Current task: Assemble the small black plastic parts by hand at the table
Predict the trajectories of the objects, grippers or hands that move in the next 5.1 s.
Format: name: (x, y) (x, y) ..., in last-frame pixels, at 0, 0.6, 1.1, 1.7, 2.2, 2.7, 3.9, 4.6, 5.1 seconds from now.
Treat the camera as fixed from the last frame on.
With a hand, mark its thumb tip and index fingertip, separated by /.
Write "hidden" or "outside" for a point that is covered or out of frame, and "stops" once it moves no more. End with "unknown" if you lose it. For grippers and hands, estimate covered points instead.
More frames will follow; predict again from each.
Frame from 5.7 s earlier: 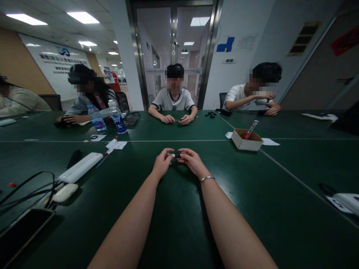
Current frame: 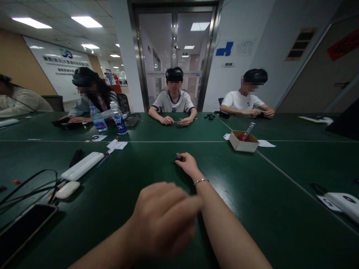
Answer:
right hand: (177, 161)/(176, 157) (176, 159)/(174, 156) (179, 159)/(177, 153) (181, 157)/(180, 150) (180, 158)/(179, 151) (180, 159)/(179, 152) (180, 152)/(181, 155) stops

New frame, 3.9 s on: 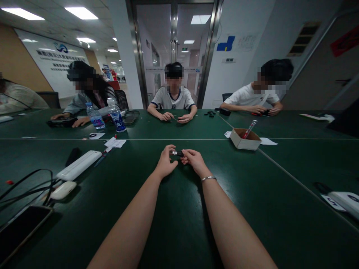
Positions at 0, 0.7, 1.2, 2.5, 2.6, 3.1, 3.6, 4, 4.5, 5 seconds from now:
left hand: (175, 159)/(175, 149) (173, 153)/(174, 150) (174, 154)/(175, 150) (174, 154)/(176, 152) (174, 154)/(175, 152) (173, 153)/(175, 152) (173, 153)/(174, 152) (173, 150)/(171, 159) (172, 153)/(173, 149) (173, 153)/(175, 151)
right hand: (180, 150)/(181, 153) (179, 153)/(180, 153) (179, 153)/(180, 153) (181, 152)/(181, 149) (180, 154)/(182, 147) (179, 153)/(181, 148) (179, 157)/(184, 145) (178, 157)/(178, 152) stops

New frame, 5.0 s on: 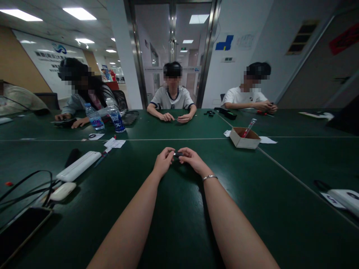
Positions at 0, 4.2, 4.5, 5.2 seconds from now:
small black plastic part: (178, 155) (176, 155) (176, 155) (183, 149)
left hand: (173, 153)/(175, 151) (178, 158)/(177, 154) (178, 158)/(178, 154) (173, 151)/(172, 149)

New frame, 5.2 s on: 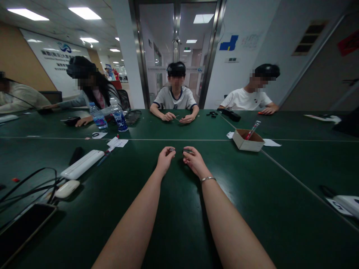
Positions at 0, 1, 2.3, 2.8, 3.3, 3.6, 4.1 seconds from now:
small black plastic part: (186, 150) (180, 153) stops
left hand: (175, 151)/(174, 149) (177, 154)/(177, 152) (176, 151)/(174, 158) (176, 150)/(174, 159) (176, 150)/(174, 159) (177, 155)/(176, 152) (176, 152)/(174, 147)

